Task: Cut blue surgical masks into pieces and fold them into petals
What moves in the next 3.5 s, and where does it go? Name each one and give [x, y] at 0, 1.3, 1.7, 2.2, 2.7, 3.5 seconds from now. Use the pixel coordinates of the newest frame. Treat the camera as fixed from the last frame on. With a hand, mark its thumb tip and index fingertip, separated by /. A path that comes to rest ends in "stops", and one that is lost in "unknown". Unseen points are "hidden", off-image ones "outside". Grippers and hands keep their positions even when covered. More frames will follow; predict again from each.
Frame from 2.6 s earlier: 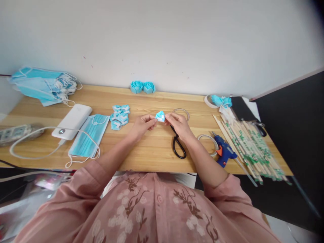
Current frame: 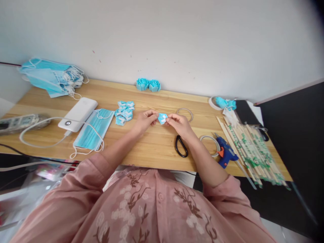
folded blue mask petal: [163, 119] [163, 116] [164, 119] [165, 117] [117, 107] hidden
left hand: [160, 114]/[158, 119] [163, 116]/[159, 120] [164, 121]/[160, 123] [163, 116]/[160, 120] [115, 105]/[113, 111] [137, 117]/[138, 109]
right hand: [166, 119]/[166, 123] [165, 119]/[167, 124] [165, 117]/[167, 121] [167, 115]/[167, 121] [171, 112]/[167, 114] [170, 113]/[166, 116]

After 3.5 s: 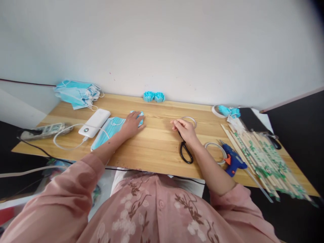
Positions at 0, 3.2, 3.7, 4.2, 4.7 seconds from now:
pile of folded blue petals: [137, 119] [129, 137] stops
blue mask flower on a stick: [159, 97] [160, 97] [164, 95] [180, 74] [171, 106]
right hand: [174, 121]/[171, 124] [157, 101]/[164, 93] [162, 97]/[167, 89] [175, 77]/[185, 64] [173, 109]/[179, 97]

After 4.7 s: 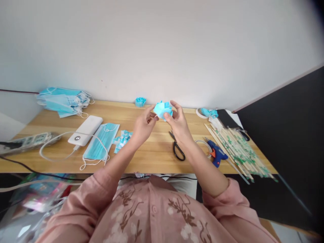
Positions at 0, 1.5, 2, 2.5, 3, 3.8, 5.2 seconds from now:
blue mask flower on a stick: [163, 110] [172, 119] [173, 120] [173, 120] [168, 117] [176, 118] [166, 90]
left hand: [157, 119]/[157, 106] [164, 127]/[160, 109] [167, 128]/[163, 111] [170, 127]/[166, 118] [165, 120]/[161, 126] [173, 121]/[167, 127] [144, 159]/[148, 152]
right hand: [166, 112]/[170, 102] [175, 129]/[173, 127] [177, 128]/[175, 129] [175, 130]/[172, 128] [223, 143]/[228, 134] [214, 143]/[212, 141] [164, 95]/[166, 84]

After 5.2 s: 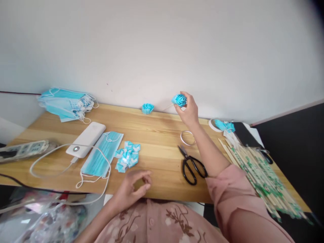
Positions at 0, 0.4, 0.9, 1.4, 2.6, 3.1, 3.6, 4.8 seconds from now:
blue mask flower on a stick: [179, 101] [161, 102] [159, 105] [159, 108] stops
blue surgical mask: [103, 155] [103, 155] [103, 155] [103, 155] [103, 155] [103, 155] [103, 155] [129, 136]
right hand: [175, 105]/[179, 92] [159, 106]/[159, 97] [158, 108]/[160, 99] [159, 109]/[159, 103] [160, 177]/[155, 171] [155, 180]/[151, 178] [147, 162]/[144, 163] [157, 103]/[153, 110]

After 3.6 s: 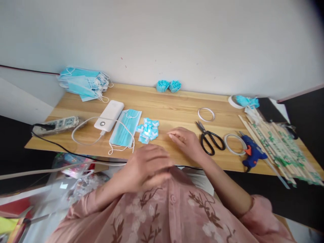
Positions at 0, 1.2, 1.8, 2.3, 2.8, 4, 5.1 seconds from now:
blue surgical mask: [126, 128] [159, 103] [197, 115] [190, 119] [190, 123] [182, 116] [192, 104]
right hand: [170, 135]/[166, 136] [190, 66]/[180, 78] [216, 95]/[204, 96] [203, 101]/[202, 112] [192, 110]/[193, 101] [192, 110]/[186, 106] [210, 102]/[207, 98]

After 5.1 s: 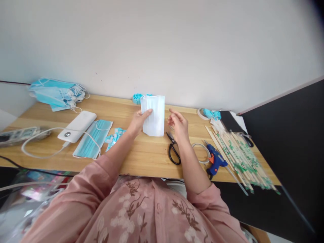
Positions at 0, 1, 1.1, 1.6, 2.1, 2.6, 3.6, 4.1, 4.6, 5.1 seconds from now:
blue surgical mask: [153, 115] [158, 133] [158, 137] [151, 121] [153, 119] [149, 125] [153, 128] [116, 147] [150, 129] [146, 131]
black scissors: [173, 148] [173, 148] [173, 148] [173, 148] [174, 147] [166, 148] [165, 151] [170, 153] [170, 153] [163, 150]
left hand: [153, 110]/[153, 112] [163, 129]/[160, 127] [163, 133]/[161, 130] [154, 118]/[152, 116] [157, 117]/[153, 113] [156, 122]/[152, 121] [157, 125]/[154, 122] [125, 142]/[125, 140] [154, 125]/[150, 123] [151, 126]/[149, 123]
right hand: [171, 114]/[170, 110] [167, 115]/[167, 120] [171, 114]/[170, 118] [182, 113]/[181, 111] [176, 152]/[174, 145] [177, 138]/[176, 134] [166, 154]/[164, 146] [189, 241]/[181, 230] [156, 221]/[153, 211] [170, 156]/[168, 146]

